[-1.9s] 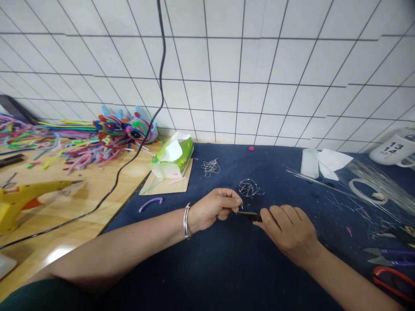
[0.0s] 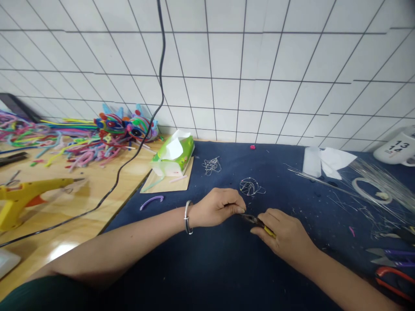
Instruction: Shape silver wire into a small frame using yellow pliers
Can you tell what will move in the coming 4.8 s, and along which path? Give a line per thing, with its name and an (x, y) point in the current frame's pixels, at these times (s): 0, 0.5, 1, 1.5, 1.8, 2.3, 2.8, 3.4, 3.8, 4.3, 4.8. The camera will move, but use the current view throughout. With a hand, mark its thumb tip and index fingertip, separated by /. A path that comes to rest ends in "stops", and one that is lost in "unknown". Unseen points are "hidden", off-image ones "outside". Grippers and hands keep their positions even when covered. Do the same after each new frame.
yellow-handled pliers: (260, 224) (259, 218) (258, 218) (258, 218) (260, 216) (261, 213) (260, 215) (260, 224) (261, 214) (259, 218) (259, 220)
short silver wire piece: (243, 213) (228, 200) hidden hidden hidden hidden hidden hidden hidden hidden hidden
short silver wire piece: hidden hidden hidden (225, 210) (231, 205) (238, 206) (239, 208) (241, 217) (236, 203) (240, 211) (241, 213)
left hand: (244, 208)/(245, 215) (230, 196)/(230, 197) (220, 208)/(221, 209) (219, 210)/(220, 213) (236, 199)/(238, 201) (241, 200)/(239, 202) (242, 202)/(239, 204) (240, 212)/(243, 219) (240, 198)/(239, 200) (244, 205)/(241, 206) (245, 208)/(241, 208)
right hand: (256, 230)/(261, 227) (257, 224)/(260, 219) (258, 224)/(259, 218) (258, 224)/(259, 219) (260, 221)/(261, 214) (263, 222)/(266, 210) (264, 223)/(266, 212) (258, 230)/(265, 228) (263, 221)/(266, 212) (263, 225)/(265, 214) (263, 227)/(265, 217)

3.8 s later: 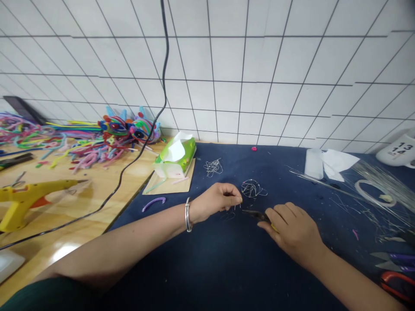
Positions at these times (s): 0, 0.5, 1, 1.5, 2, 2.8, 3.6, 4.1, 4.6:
yellow-handled pliers: (263, 217) (261, 221) (261, 222) stops
short silver wire piece: (238, 206) (243, 214) (243, 215) (246, 219) (227, 202) hidden hidden hidden hidden
left hand: (242, 200)/(241, 202) (246, 207)/(243, 209) (247, 210)/(243, 211) (248, 213)/(246, 218) (229, 199)/(228, 198) (228, 221)/(232, 219) (228, 215)/(230, 220) (224, 209)/(228, 213) (232, 205)/(231, 207)
right hand: (265, 223)/(268, 214) (265, 228)/(267, 216) (265, 229)/(267, 219) (261, 233)/(267, 232) (259, 229)/(264, 226) stops

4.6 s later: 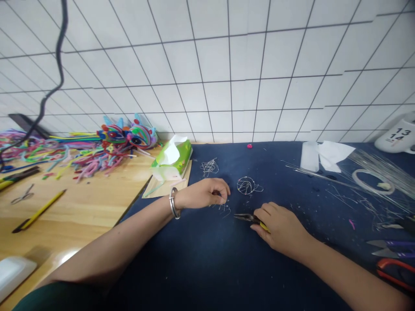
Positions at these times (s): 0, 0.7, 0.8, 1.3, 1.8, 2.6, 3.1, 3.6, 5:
yellow-handled pliers: (256, 220) (256, 212) (255, 212) (253, 217) (253, 220) (257, 215) (253, 219) (253, 220) (255, 223)
short silver wire piece: (226, 201) (232, 207) (233, 208) (231, 212) (230, 216) (231, 209) (234, 213) stops
left hand: (225, 201)/(224, 204) (235, 202)/(233, 203) (236, 202)/(233, 204) (234, 207)/(233, 208) (233, 211)/(233, 213) (233, 202)/(232, 207) (237, 208)/(235, 209) (238, 211)/(235, 211) (237, 209)/(236, 213)
right hand: (256, 225)/(259, 221) (261, 217)/(261, 207) (260, 218)/(260, 208) (258, 223)/(259, 212) (257, 227)/(258, 218) (256, 221)/(261, 216) (257, 225)/(258, 214) (256, 227)/(257, 216) (252, 229)/(256, 225)

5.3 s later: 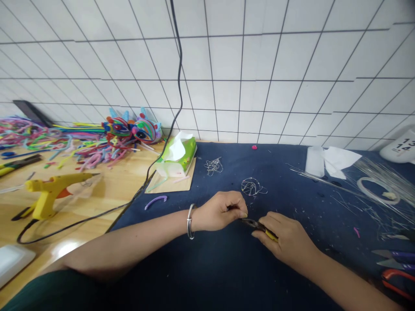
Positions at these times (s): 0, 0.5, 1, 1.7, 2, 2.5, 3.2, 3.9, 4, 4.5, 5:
yellow-handled pliers: (260, 226) (259, 222) (260, 221) (260, 220) (262, 216) (261, 218) (259, 221) (258, 222) (257, 223) (261, 222) (261, 217)
short silver wire piece: (243, 218) (233, 203) hidden hidden hidden hidden hidden hidden hidden hidden hidden
short silver wire piece: hidden hidden hidden (232, 214) (232, 210) (236, 214) (236, 217) (235, 217) (235, 217) (242, 214) (236, 209)
left hand: (245, 212)/(244, 216) (237, 198)/(236, 200) (224, 199)/(230, 202) (233, 215)/(234, 213) (237, 206)/(237, 207) (241, 207)/(238, 209) (241, 211)/(239, 213) (242, 211)/(239, 213) (242, 211)/(239, 213) (241, 208)/(242, 213) (241, 202)/(239, 206)
right hand: (258, 234)/(262, 232) (258, 229)/(261, 224) (260, 226)/(262, 223) (261, 225)/(261, 221) (264, 221)/(264, 215) (264, 225)/(264, 214) (263, 227)/(263, 217) (262, 229)/(263, 218) (262, 229)/(263, 218) (260, 228)/(266, 228) (261, 223)/(265, 217)

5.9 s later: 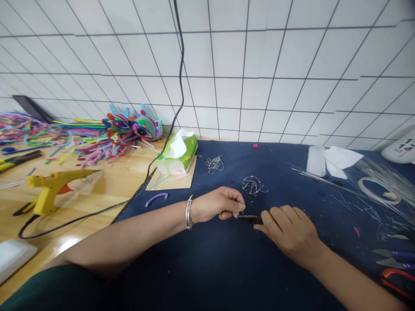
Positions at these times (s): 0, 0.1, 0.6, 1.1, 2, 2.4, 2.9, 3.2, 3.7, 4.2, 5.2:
yellow-handled pliers: (259, 219) (258, 219) (257, 221) (260, 221) (267, 232) (273, 239) (271, 247) (263, 221) stops
round silver wire frame: (252, 185) (252, 185) (252, 185) (252, 185) (252, 185) (252, 185) (252, 185) (252, 185) (251, 191) (243, 207) (240, 208)
short silver wire piece: (241, 213) (240, 213) (240, 214) (244, 213) (237, 194) (243, 223) (248, 227) (248, 230) (243, 225) (236, 225) (236, 225)
left hand: (246, 208)/(242, 210) (246, 208)/(242, 210) (247, 208)/(242, 210) (245, 207)/(244, 211) (239, 189)/(237, 192) (244, 216)/(242, 223) (248, 220)/(246, 229) (248, 221)/(247, 231) (242, 216)/(242, 223) (236, 217)/(235, 225) (235, 219)/(235, 224)
right hand: (261, 227)/(264, 215) (261, 227)/(263, 215) (260, 228)/(263, 217) (259, 228)/(264, 224) (260, 231)/(264, 221) (266, 231)/(265, 221) (260, 246)/(260, 227) (273, 206)/(269, 207) (257, 180)/(253, 183) (254, 198)/(253, 202) (251, 209)/(251, 204)

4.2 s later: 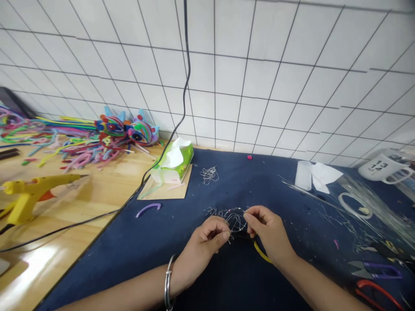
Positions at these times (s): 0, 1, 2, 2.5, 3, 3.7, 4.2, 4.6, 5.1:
left hand: (230, 232)/(228, 240) (228, 234)/(228, 239) (227, 237)/(229, 242) (227, 235)/(229, 240) (225, 233)/(226, 238) (220, 236)/(229, 235) (215, 239)/(229, 241) (219, 234)/(225, 234) (220, 238)/(224, 244)
right hand: (247, 214)/(246, 217) (243, 223)/(243, 218) (239, 230)/(238, 229) (240, 229)/(238, 225) (240, 229)/(239, 227) (249, 225)/(245, 230) (247, 220)/(247, 219) (249, 217)/(247, 219) (246, 220)/(243, 218)

